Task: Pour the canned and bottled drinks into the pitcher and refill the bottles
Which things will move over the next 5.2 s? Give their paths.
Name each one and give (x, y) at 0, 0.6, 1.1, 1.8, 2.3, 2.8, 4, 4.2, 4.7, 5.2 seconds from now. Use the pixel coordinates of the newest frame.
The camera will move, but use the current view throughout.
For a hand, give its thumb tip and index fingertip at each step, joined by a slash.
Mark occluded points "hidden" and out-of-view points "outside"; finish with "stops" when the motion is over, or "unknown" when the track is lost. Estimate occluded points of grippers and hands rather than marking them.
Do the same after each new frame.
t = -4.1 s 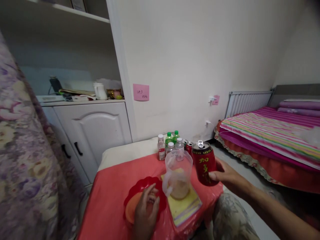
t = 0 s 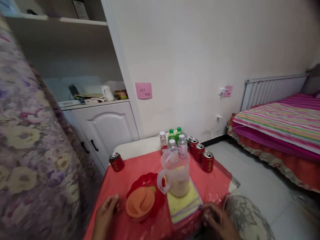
orange divided bowl: (140, 203) (140, 203) (140, 203) (140, 203) (145, 202) (144, 200) (148, 193) (144, 194) (140, 200) (144, 199)
right hand: (203, 214)/(200, 212) (211, 168)/(215, 159) (208, 166)/(208, 154) (205, 168)/(207, 156) (204, 170)/(206, 159) stops

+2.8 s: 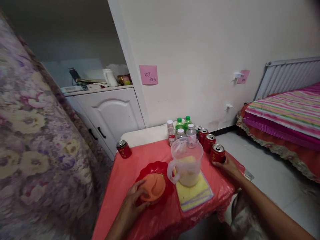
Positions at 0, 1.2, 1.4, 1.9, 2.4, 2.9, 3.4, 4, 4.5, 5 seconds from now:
orange divided bowl: (152, 187) (156, 180) (152, 182) (150, 188) (154, 186) (155, 182) stops
left hand: (149, 201)/(148, 199) (150, 192)/(157, 191) (143, 193)/(152, 192) (136, 200)/(145, 196) (137, 202)/(146, 195) (133, 195)/(137, 185) (136, 190)/(138, 181) (137, 186)/(136, 179) (153, 190)/(152, 184) (160, 194)/(159, 186)

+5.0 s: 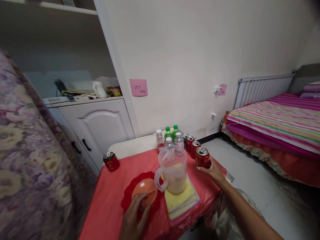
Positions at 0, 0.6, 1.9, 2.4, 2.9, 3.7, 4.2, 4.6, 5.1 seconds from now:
red drink can with yellow lettering: (202, 159) (200, 158) (203, 154) (197, 146) (191, 145) (188, 145) (186, 144) stops
left hand: (148, 204)/(147, 196) (161, 187)/(160, 187) (160, 196)/(158, 185) (159, 201)/(157, 183) (158, 202)/(156, 182) (159, 204)/(157, 182) stops
right hand: (197, 166)/(200, 154) (195, 166)/(198, 154) (197, 163)/(202, 148) (195, 156)/(196, 139) (191, 155)/(189, 138) (192, 154)/(187, 138) (191, 152)/(187, 137) stops

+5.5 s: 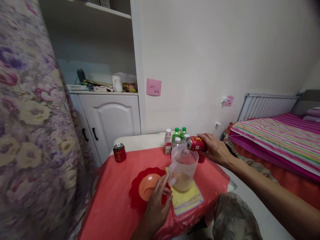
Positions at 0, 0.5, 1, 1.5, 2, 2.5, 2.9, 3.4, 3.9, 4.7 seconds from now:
right hand: (200, 148)/(196, 136) (200, 147)/(195, 135) (201, 144)/(196, 132) (202, 143)/(196, 131) (202, 143)/(196, 131) (202, 144)/(195, 133) (202, 143)/(194, 132) (204, 142)/(195, 132) (204, 142)/(194, 134) (203, 138)/(192, 133)

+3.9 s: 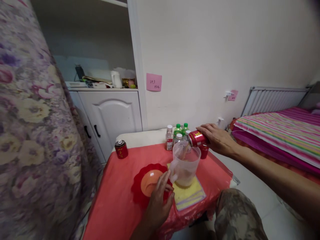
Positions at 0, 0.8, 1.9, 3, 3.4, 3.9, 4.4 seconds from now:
red drink can with yellow lettering: (197, 138) (196, 137) (192, 141) (192, 143) stops
right hand: (207, 138)/(196, 130) (205, 135)/(194, 129) (197, 136)/(188, 133) (197, 141)/(189, 139) (197, 141)/(188, 138) (199, 141)/(190, 138) (200, 141)/(190, 137)

